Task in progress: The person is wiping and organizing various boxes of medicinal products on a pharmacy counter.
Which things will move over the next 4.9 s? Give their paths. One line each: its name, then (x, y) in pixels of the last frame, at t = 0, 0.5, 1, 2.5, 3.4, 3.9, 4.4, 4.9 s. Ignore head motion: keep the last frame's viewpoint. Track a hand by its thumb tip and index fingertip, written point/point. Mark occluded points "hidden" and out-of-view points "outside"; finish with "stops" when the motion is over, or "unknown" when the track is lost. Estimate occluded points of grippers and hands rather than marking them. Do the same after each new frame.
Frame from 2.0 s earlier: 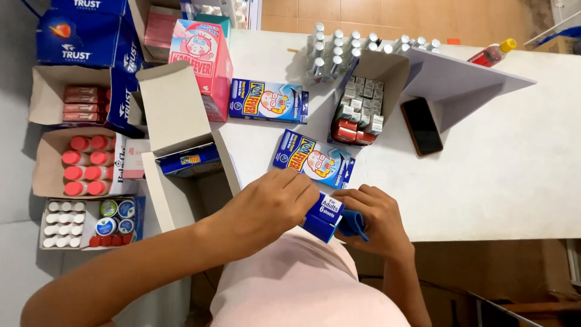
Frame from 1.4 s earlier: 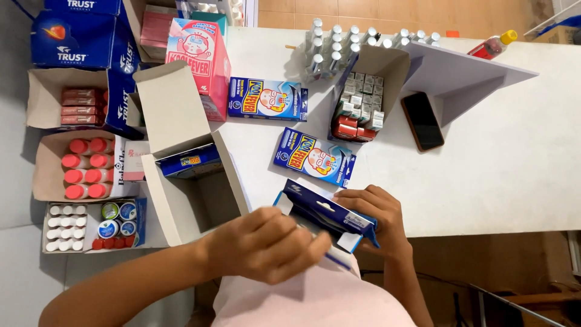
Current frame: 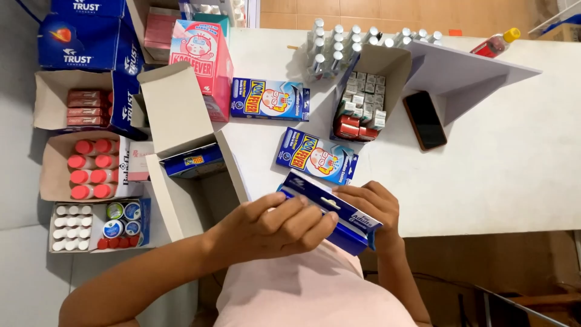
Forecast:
blue cleaning cloth: (371, 240) (351, 219) (361, 221) (436, 286) (357, 285) (334, 296) (375, 296) (429, 315)
blue KoolFever box: (330, 214) (316, 172) (327, 170) (362, 268) (351, 225) (361, 222) (362, 243) (368, 283)
left hand: (318, 225)/(330, 216) (328, 225)/(311, 151) (342, 215)/(341, 179) (366, 237)/(383, 256) (347, 201)/(370, 216) (354, 201)/(376, 219) (358, 234)/(373, 243) (368, 285)/(380, 266)
right hand: (333, 210)/(336, 194) (322, 222)/(330, 195) (335, 218)/(342, 193) (406, 259)/(437, 263) (339, 281)/(349, 272) (316, 291)/(328, 291) (369, 280)/(379, 285) (433, 297)/(433, 302)

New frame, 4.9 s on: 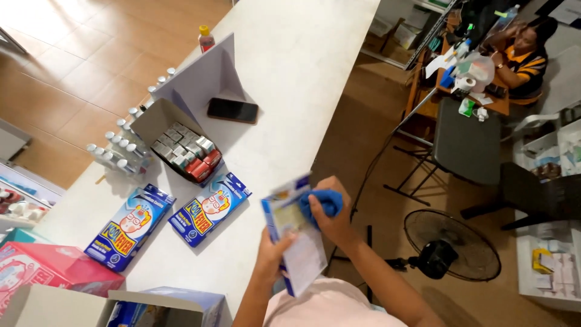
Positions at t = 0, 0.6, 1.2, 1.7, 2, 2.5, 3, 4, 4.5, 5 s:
blue cleaning cloth: (322, 203) (374, 204) (317, 208) (334, 197) (319, 269) (351, 200) (294, 208) (255, 286) (253, 299) (256, 289)
blue KoolFever box: (295, 234) (323, 243) (305, 254) (310, 251) (281, 229) (318, 247) (271, 275) outside outside outside
open blue carton with lid flap: (165, 311) (165, 311) (165, 311) (165, 311) (165, 311) (165, 311) (165, 311) (165, 311) (159, 312) (155, 325)
left hand: (293, 236)/(291, 217) (314, 227)/(317, 217) (294, 238)/(298, 224) (302, 239)/(299, 216) (274, 223)/(271, 204) (294, 235)/(302, 217) (242, 285)/(245, 249) outside outside outside
right hand: (312, 194)/(316, 196) (375, 189)/(366, 193) (306, 202)/(310, 203) (323, 188)/(325, 189) (309, 267)/(311, 258) (343, 194)/(342, 194) (286, 196)/(282, 195) (237, 287)/(236, 282) (237, 302)/(237, 297) (240, 291)/(239, 288)

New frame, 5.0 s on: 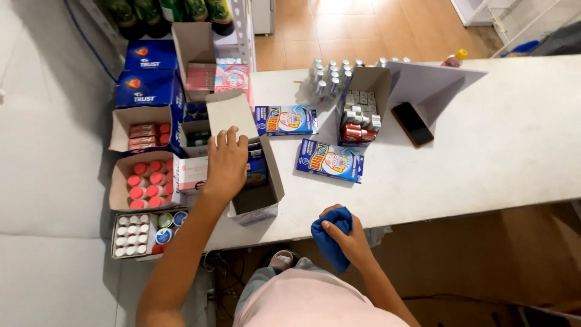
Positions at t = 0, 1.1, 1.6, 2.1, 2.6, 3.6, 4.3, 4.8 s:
blue cleaning cloth: (331, 234) (366, 216) (380, 202) (406, 240) (494, 251) (388, 265) (405, 281) (373, 301)
blue KoolFever box: (255, 161) (239, 172) stops
blue KoolFever box: (330, 161) (347, 202) (335, 200) (361, 214) (415, 249) (350, 232) (361, 230) (334, 220)
open blue carton with lid flap: (254, 182) (238, 186) stops
left hand: (236, 162)/(241, 140) (339, 227)/(323, 183) (326, 223)/(308, 190) (318, 231)/(357, 239) (375, 286)/(399, 233) (339, 228)/(354, 233) (350, 254)/(362, 254) (328, 227)/(348, 232)
right hand: (323, 223)/(322, 220) (361, 207)/(368, 206) (379, 186)/(381, 190) (420, 225)/(421, 226) (464, 237)/(468, 232) (379, 252)/(388, 246) (394, 269)/(411, 264) (369, 290)/(376, 286)

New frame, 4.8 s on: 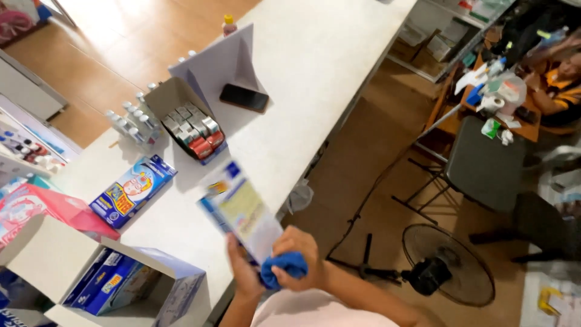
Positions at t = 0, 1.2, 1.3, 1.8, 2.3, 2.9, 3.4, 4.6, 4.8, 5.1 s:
blue cleaning cloth: (283, 268) (364, 231) (373, 219) (308, 225) (298, 191) (294, 196) (205, 204) (154, 309) (154, 266) (178, 277)
blue KoolFever box: (243, 218) (356, 177) (365, 191) (282, 180) (230, 177) (247, 208) (159, 299) outside outside outside
left hand: (229, 237)/(251, 222) (328, 191)/(340, 190) (334, 201)/(346, 205) (285, 203)/(286, 191) (243, 206)/(248, 187) (253, 207)/(246, 189) (209, 285)/(212, 240) outside/(125, 317) outside/(160, 297) outside/(102, 316)
right hand: (274, 264)/(277, 255) (359, 221)/(364, 215) (369, 210)/(373, 204) (302, 216)/(304, 209) (289, 186)/(291, 181) (289, 184)/(285, 185) (189, 198)/(190, 192) (138, 314)/(133, 302) (131, 261)/(132, 247) (178, 323)/(166, 270)

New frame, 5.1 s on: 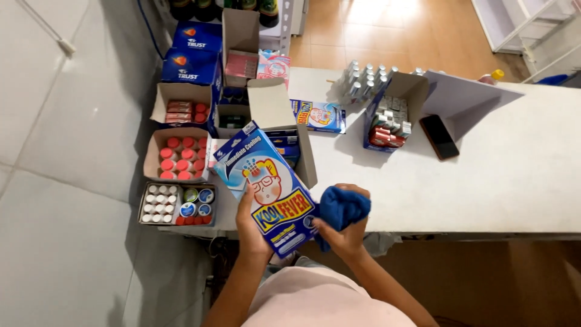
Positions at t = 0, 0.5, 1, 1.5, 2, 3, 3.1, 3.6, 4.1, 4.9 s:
blue cleaning cloth: (341, 209) (331, 239) (365, 216) (393, 188) (382, 204) (351, 215) (347, 215) (345, 201) (326, 152) (381, 241)
blue KoolFever box: (267, 191) (287, 176) (327, 217) (328, 199) (264, 150) (270, 166) (284, 169) stops
blue KoolFever box: (317, 116) (317, 116) (317, 116) (317, 116) (317, 116) (317, 116) (317, 116) (317, 116) (319, 122) (351, 193)
open blue carton with lid flap: (292, 154) (292, 154) (292, 154) (292, 154) (292, 154) (268, 176) (268, 175) (271, 173) (268, 177) (275, 179)
left hand: (252, 187)/(269, 177) (263, 173)/(282, 160) (317, 236)/(319, 205) (304, 216)/(308, 184) (253, 158)/(250, 138) (248, 162)/(258, 137) (254, 165)/(263, 123) (276, 159)/(298, 131) (274, 182)/(283, 130) (350, 219)/(351, 180)
right hand: (312, 233)/(338, 197) (311, 236)/(349, 235) (342, 219)/(350, 199) (378, 176)/(386, 164) (369, 196)/(378, 182) (337, 211)/(342, 194) (333, 212)/(338, 194) (331, 199)/(335, 181) (317, 141)/(325, 120) (376, 230)/(390, 221)

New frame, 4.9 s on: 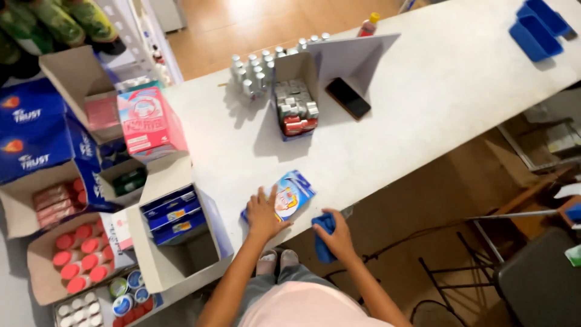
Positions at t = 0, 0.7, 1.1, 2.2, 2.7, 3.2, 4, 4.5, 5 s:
blue cleaning cloth: (324, 236) (329, 249) (333, 255) (298, 265) (359, 247) (410, 245) (466, 287) (502, 323) outside
blue KoolFever box: (281, 200) (319, 222) (361, 232) (305, 226) (358, 274) (443, 324) outside outside outside
left hand: (289, 226)/(275, 187) (293, 213)/(313, 213) (316, 215)/(345, 219) (279, 226)/(303, 220) (321, 251)/(328, 228) (366, 294)/(359, 227) outside/(405, 276) outside/(436, 302) outside/(432, 280)
right hand: (316, 228)/(325, 212) (318, 242)/(328, 218) (322, 250)/(341, 231) (285, 275)/(299, 252) (346, 240)/(367, 222) (398, 239)/(416, 223) (450, 273)/(467, 262) (488, 315)/(508, 301) (468, 325)/(482, 309)

